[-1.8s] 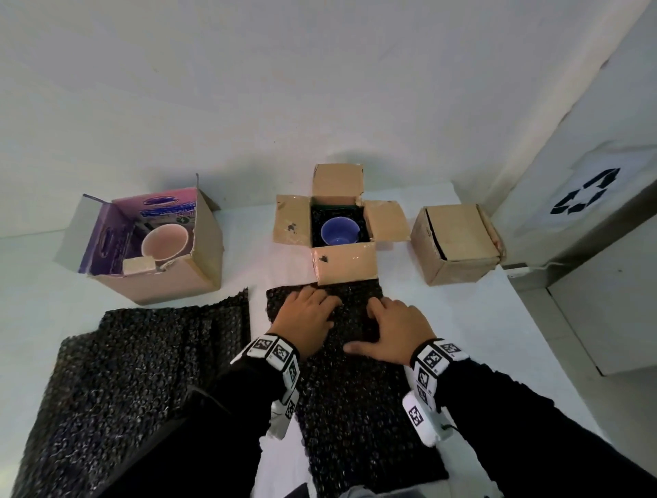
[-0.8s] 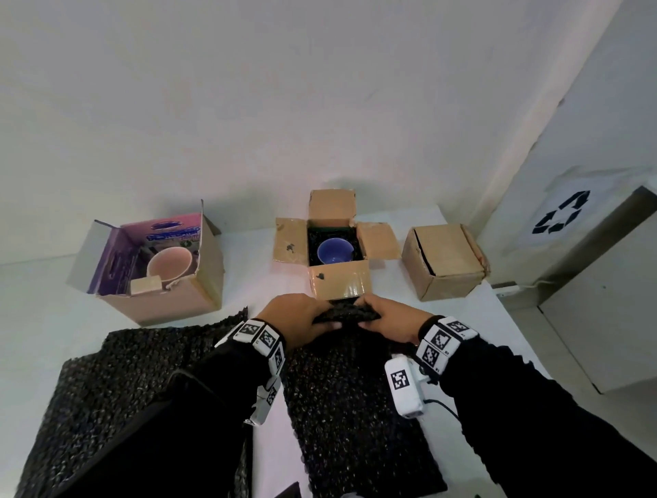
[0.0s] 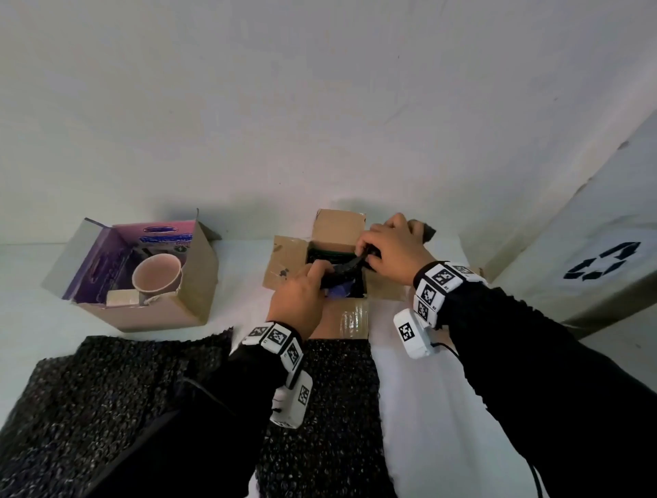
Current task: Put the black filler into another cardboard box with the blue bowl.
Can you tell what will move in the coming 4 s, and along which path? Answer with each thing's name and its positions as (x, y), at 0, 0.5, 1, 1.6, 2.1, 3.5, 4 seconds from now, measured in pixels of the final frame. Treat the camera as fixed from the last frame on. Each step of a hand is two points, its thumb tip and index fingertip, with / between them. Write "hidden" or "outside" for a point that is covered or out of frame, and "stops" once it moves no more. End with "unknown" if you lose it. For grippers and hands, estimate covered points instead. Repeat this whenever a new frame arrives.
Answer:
folded black bubble wrap strip: (349, 268) (351, 296) (356, 301) (354, 303) (355, 302) (350, 299) (349, 286)
left hand: (323, 291)/(330, 271) (313, 316)/(327, 305) (346, 322)/(337, 314) (341, 326)/(341, 311) (355, 317)/(340, 306) (323, 307)/(336, 295) (327, 288)/(329, 284)
right hand: (369, 251)/(359, 252) (356, 285)/(345, 282) (358, 325)/(359, 300) (352, 316)/(354, 296) (351, 318)/(359, 290) (358, 318)/(361, 274) (382, 288)/(350, 275)

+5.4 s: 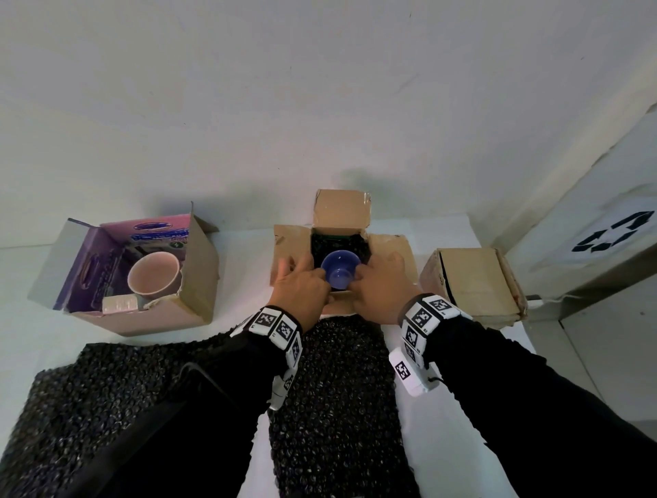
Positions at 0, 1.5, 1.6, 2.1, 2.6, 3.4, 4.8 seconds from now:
long black bubble wrap sheet: (337, 413) (337, 413) (337, 413) (343, 438) (340, 449) (341, 255) (356, 229)
left hand: (332, 294)/(323, 290) (324, 266)/(316, 263) (319, 271)/(315, 268) (302, 389)/(292, 330) (330, 371)/(324, 353) (305, 201)/(290, 197) (317, 281)/(317, 268)
right hand: (354, 297)/(350, 291) (358, 264)/(357, 257) (352, 266)/(353, 260) (359, 394)/(357, 360) (357, 392)/(364, 324) (379, 185)/(382, 167) (364, 284)/(355, 265)

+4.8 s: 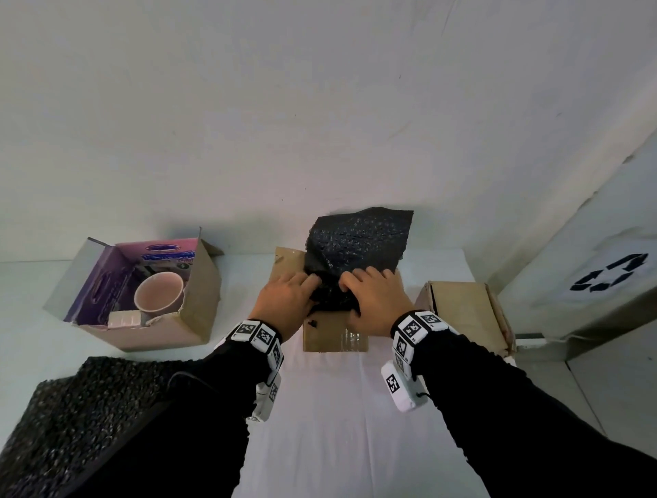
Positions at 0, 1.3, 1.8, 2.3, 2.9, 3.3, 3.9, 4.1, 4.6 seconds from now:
long black bubble wrap sheet: (351, 259) (338, 292) (343, 299) (330, 308) (326, 309) (317, 317) (323, 321) stops
small brown cardboard box with blue bowl: (335, 311) (331, 333) (331, 334) (332, 343) (328, 337) (328, 337) (327, 330) stops
left hand: (311, 307)/(312, 294) (288, 370)/(290, 355) (295, 357)/(289, 353) (315, 321)/(302, 319) (314, 300)/(310, 275) (298, 310)/(296, 310) (306, 315)/(305, 315) (301, 314)/(305, 312) (294, 313)/(298, 306)
right hand: (355, 311)/(347, 293) (354, 341)/(344, 335) (331, 361)/(355, 355) (349, 320)/(357, 309) (346, 305)/(341, 296) (338, 313)/(334, 303) (346, 309)/(338, 302) (347, 308)/(339, 304) (351, 316)/(341, 306)

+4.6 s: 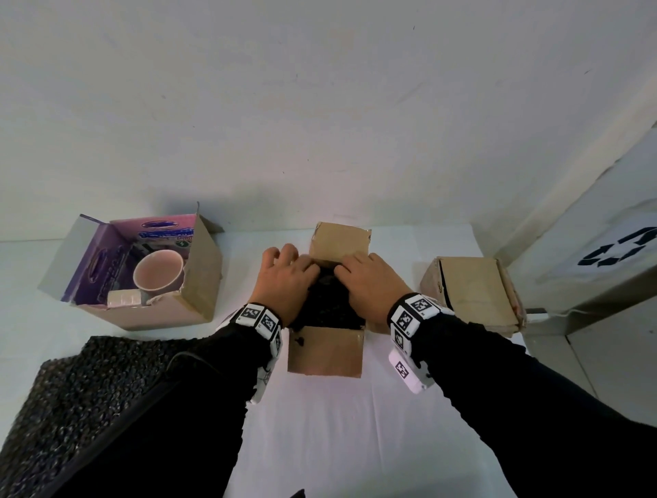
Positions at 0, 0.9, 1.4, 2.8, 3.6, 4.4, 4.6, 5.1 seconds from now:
long black bubble wrap sheet: (328, 299) (320, 297) (308, 294) (323, 297) (329, 294) (326, 301) (323, 304) (321, 307)
left hand: (299, 291)/(303, 284) (300, 313)/(289, 304) (304, 325)/(295, 321) (317, 347)/(298, 328) (311, 337)/(311, 329) (320, 350)/(311, 352) (335, 346)/(330, 340) (310, 300)/(317, 295)
right hand: (357, 293)/(347, 283) (334, 307)/(345, 302) (315, 305)/(307, 298) (335, 290)/(346, 288) (332, 334)/(336, 329) (347, 333)/(365, 329) (357, 321)/(357, 313) (340, 303)/(338, 286)

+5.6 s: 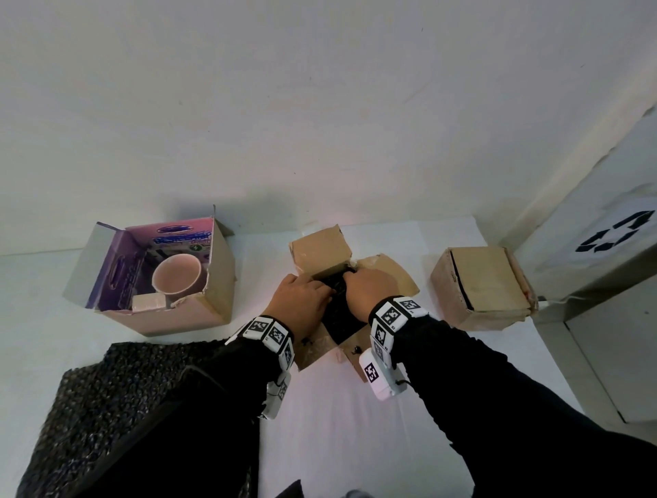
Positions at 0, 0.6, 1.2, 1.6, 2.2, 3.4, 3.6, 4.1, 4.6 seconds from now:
long black bubble wrap sheet: (338, 305) (341, 301) (345, 295) (349, 296) (347, 296) (348, 296) (348, 296) (346, 294) (345, 291)
left hand: (330, 295)/(333, 292) (342, 303)/(322, 304) (336, 336)/(320, 331) (327, 345)/(317, 344) (325, 344)/(328, 340) (318, 343)/(319, 342) (322, 342)/(317, 340) (323, 338)/(329, 330) (330, 336)/(326, 333)
right hand: (351, 282)/(350, 277) (360, 292)/(357, 284) (360, 347)/(365, 325) (370, 342)/(362, 325) (368, 329)/(349, 323) (378, 337)/(381, 331) (379, 339)/(380, 326) (353, 327)/(366, 284) (356, 337)/(360, 320)

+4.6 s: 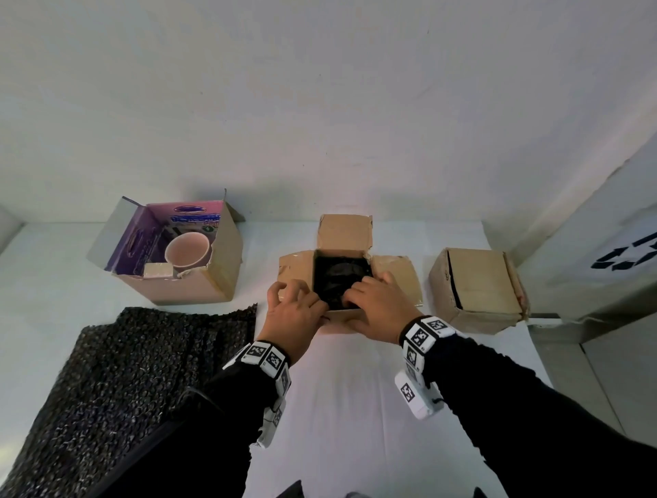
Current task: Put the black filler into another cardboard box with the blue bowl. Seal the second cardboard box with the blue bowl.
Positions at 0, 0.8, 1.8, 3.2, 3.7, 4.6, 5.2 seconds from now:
left hand: (320, 320)/(317, 316) (309, 323)/(319, 323) (322, 306)/(297, 274) (331, 287)/(313, 285) (333, 287)/(316, 288) (321, 291)/(319, 295) (321, 296)/(316, 302)
right hand: (343, 323)/(350, 308) (354, 314)/(348, 312) (375, 295)/(394, 275) (379, 259)/(383, 256) (355, 208)/(358, 209) (351, 325)/(351, 314) (355, 323)/(343, 313)

